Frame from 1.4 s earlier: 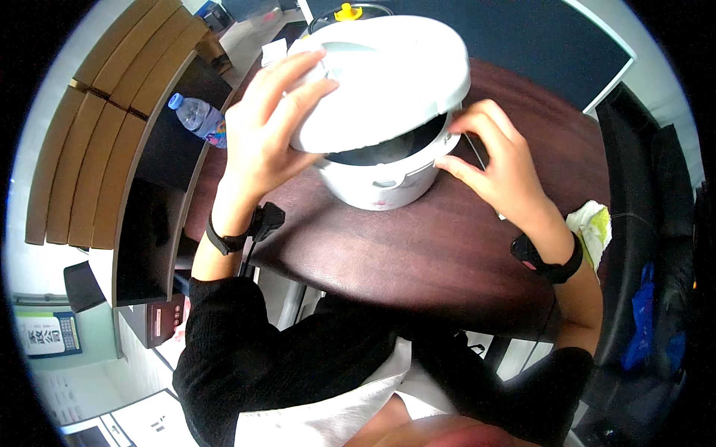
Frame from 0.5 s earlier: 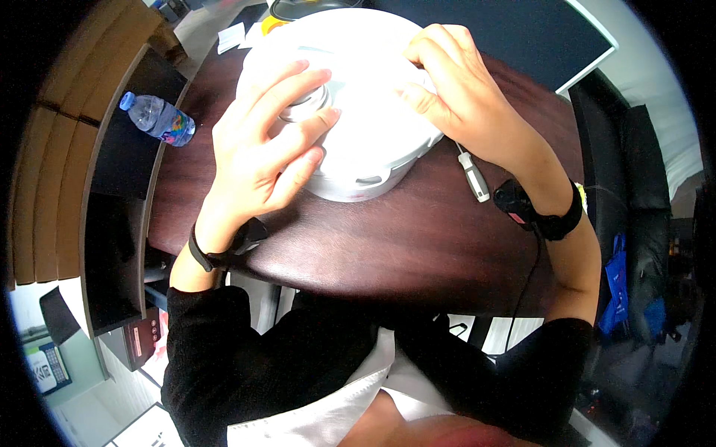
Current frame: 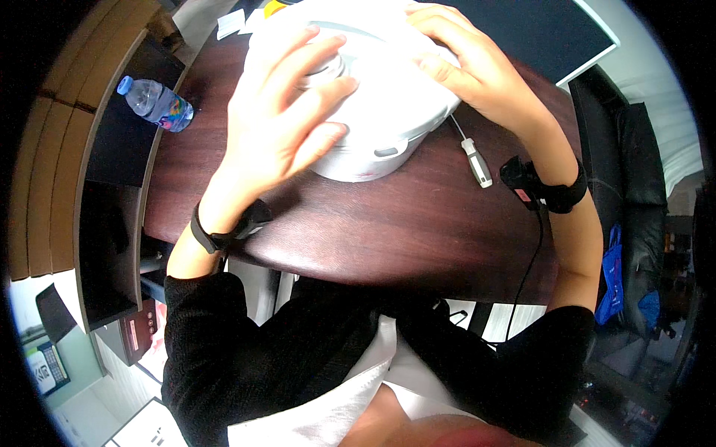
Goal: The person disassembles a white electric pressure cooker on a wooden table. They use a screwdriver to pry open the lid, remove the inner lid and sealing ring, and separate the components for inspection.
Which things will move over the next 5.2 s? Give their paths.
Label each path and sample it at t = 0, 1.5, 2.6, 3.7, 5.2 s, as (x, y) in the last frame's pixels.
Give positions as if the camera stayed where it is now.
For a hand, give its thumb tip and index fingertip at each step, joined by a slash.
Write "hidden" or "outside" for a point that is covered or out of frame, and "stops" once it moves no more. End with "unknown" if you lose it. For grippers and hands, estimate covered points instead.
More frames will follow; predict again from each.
white electric cooker body: (360, 159) (385, 118) (372, 121) (401, 125) (378, 68)
white cooker outer lid: (352, 67) (418, 35) (408, 54) (406, 54) outside
white steam valve: (321, 69) hidden (454, 84) (358, 25) outside
left hand: (344, 119)/(349, 80) (377, 128)/(325, 32) (319, 83)/(330, 28) (380, 115)/(382, 39) outside
right hand: (430, 65)/(406, 24) outside (474, 38)/(463, 10) (435, 58)/(420, 2) outside

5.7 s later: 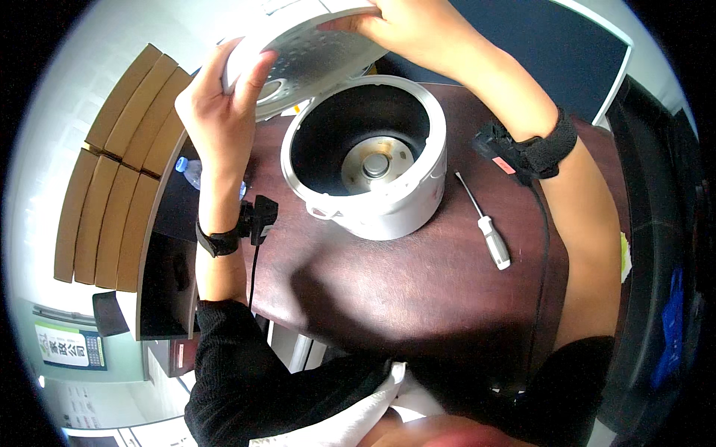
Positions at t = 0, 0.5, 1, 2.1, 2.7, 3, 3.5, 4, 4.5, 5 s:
white electric cooker body: (367, 160) (367, 160) (367, 160) (385, 215) (320, 207) (314, 204) (335, 209) (350, 235) stops
white cooker outer lid: (302, 50) (294, 48) (327, 72) (333, 154) (328, 152) (322, 149) (344, 148) (332, 157) stops
white steam valve: (302, 40) (307, 44) (312, 48) (307, 136) (308, 144) (312, 146) (321, 148) (331, 150) (318, 162) (315, 160)
left hand: (276, 56)/(248, 40) (256, 62)/(242, 40) (324, 135)/(288, 71) (387, 213)/(357, 155) (398, 205)/(366, 153) (401, 202)/(361, 155) (425, 197)/(390, 154) (328, 194)/(300, 141) (309, 180)/(318, 155) (310, 184)/(319, 153)
right hand: (355, 15)/outside (342, 11)/outside (375, 55)/(358, 30) (292, 91)/(348, 114) (313, 113)/(315, 100) (307, 114)/(320, 98) (352, 114)/(359, 86) (372, 122)/(365, 84) (368, 131)/(361, 96) (370, 131)/(356, 99)

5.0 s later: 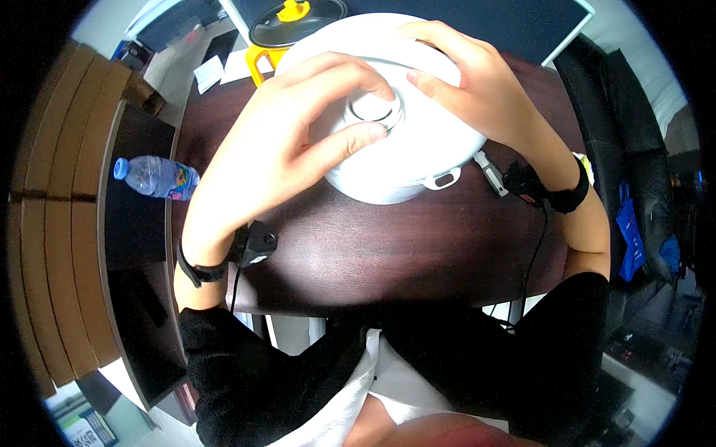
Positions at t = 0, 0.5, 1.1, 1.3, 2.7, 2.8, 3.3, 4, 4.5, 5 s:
white electric cooker body: (386, 188) (414, 183) (414, 183) (414, 183) (414, 183) (414, 183) (414, 183) (425, 189) (401, 166) (378, 128)
white cooker outer lid: (380, 98) (405, 98) (407, 105) (414, 102) (404, 104) (406, 105) (407, 112) (415, 109) (417, 95) (309, 27)
white steam valve: (373, 106) (364, 110) (353, 106) (347, 102) (351, 99) (355, 104) (363, 113) (368, 110) hidden hidden
left hand: (371, 136)/(375, 97) (365, 139)/(369, 105) (345, 129)/(356, 103) (337, 123)/(344, 95) (393, 185)/(356, 82) (399, 201)/(361, 86) (409, 197)/(375, 92) (392, 163)/(376, 85) (420, 69)/(408, 25) outside
right hand: (414, 74)/(395, 39) (416, 75)/(391, 33) (415, 80)/(402, 59) (426, 73)/(418, 51) (393, 59)/(379, 33) (396, 67)/(382, 38) (406, 85)/(391, 51) (455, 36)/(446, 13) (456, 119)/(455, 86) (443, 108)/(439, 86)

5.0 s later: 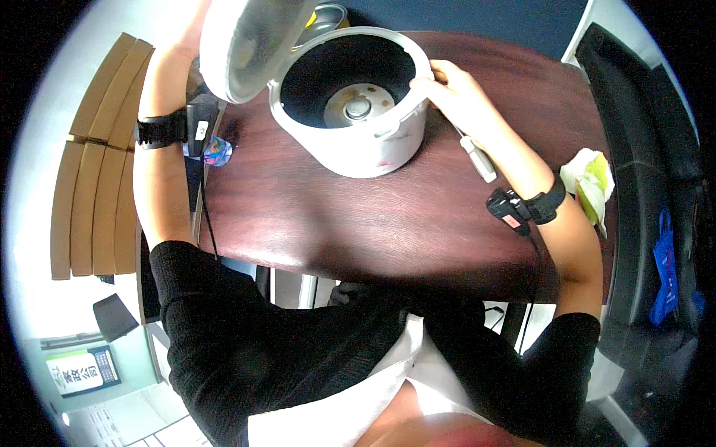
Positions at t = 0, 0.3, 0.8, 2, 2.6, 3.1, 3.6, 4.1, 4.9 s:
white electric cooker body: (352, 106) (350, 113) (351, 144) (274, 140) stops
white cooker outer lid: (255, 39) (194, 70) (184, 90) (206, 77) (203, 69) (208, 81) (211, 81) (214, 80) (199, 81)
dimpled metal inner lid: (266, 39) (209, 64) (308, 82) (331, 30) (395, 17) (414, 83) (398, 103) (353, 55) (360, 88)
white sealing ring: hidden (193, 87) (182, 98) (200, 90) (200, 87) (200, 85) (201, 85) (205, 85) (199, 87)
white steam valve: hidden hidden (182, 98) (200, 90) stops
left hand: outside (150, 27)/(184, 15) (143, 64)/(174, 43) (159, 75)/(186, 53) (172, 68)/(196, 49) (178, 63)/(202, 45) (179, 67)/(202, 49) (176, 72)/(197, 54) (142, 104)/(172, 86)
right hand: (404, 83)/(413, 68) (414, 80)/(412, 65) (397, 62)/(396, 35) outside outside (489, 76)/(466, 67) (469, 98)/(448, 128) (388, 63)/(378, 76) (408, 106)/(406, 165)

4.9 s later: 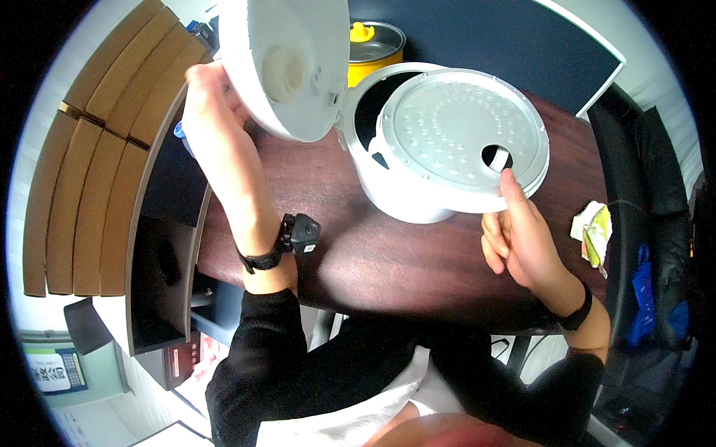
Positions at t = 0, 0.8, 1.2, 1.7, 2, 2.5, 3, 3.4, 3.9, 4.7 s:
white cooker outer lid: (285, 65) (281, 62) (277, 66) (269, 62) (267, 63) (273, 62) (278, 64) (277, 61) (279, 65) (274, 68)
dimpled metal inner lid: (464, 136) (442, 128) (413, 133) stops
white sealing ring: (283, 74) (273, 73) (269, 75) (267, 78) (267, 81) (267, 79) (281, 75) (276, 69) (291, 75) (333, 84)
white steam valve: (288, 74) (279, 71) (277, 73) (276, 74) (275, 74) (278, 78) hidden hidden hidden (265, 83)
left hand: (201, 68)/(238, 60) (281, 86)/(261, 77) (271, 89)/(255, 80) (264, 91)/(247, 88) (272, 94)/(252, 86) (280, 103)/(252, 86) (303, 103)/(253, 65) (289, 87)/(257, 62) (275, 92)/(251, 69) (260, 96)/(242, 77)
right hand: (508, 169)/(491, 221) (467, 177)/(442, 234) (386, 167)/(409, 195) (285, 73)/(302, 71) (292, 90)/(305, 70) (297, 46)/(295, 48) (308, 45)/(310, 38) (310, 62)/(304, 49) (326, 65)/(317, 51) (356, 69)/(374, 61)

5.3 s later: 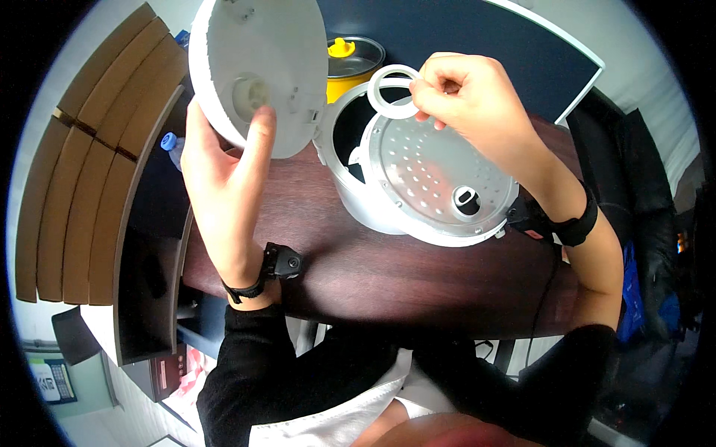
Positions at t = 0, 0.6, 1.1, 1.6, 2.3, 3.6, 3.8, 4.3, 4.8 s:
white sealing ring: (396, 92) (444, 87) (466, 117) (488, 194) (511, 190) (473, 139) (469, 141) (471, 122) (380, 125)
white steam valve: (253, 95) (248, 93) (161, 152) (435, 206) (465, 192) (426, 164) (422, 172) (367, 172) (196, 129)
left hand: (271, 106)/(237, 83) (231, 103)/(225, 77) (143, 121)/(154, 118) (473, 196)/(456, 184) (491, 189)/(494, 190) (466, 157)/(466, 158) (465, 166)/(466, 157) (369, 145)/(386, 123) (170, 122)/(191, 97)
right hand: (411, 89)/(442, 106) (458, 84)/(484, 109) (483, 117)/(505, 126) (504, 186)/(504, 169) (543, 188)/(514, 171) (504, 153)/(485, 117) (457, 194)/(480, 116) (451, 161)/(466, 96) (384, 160)/(376, 101)

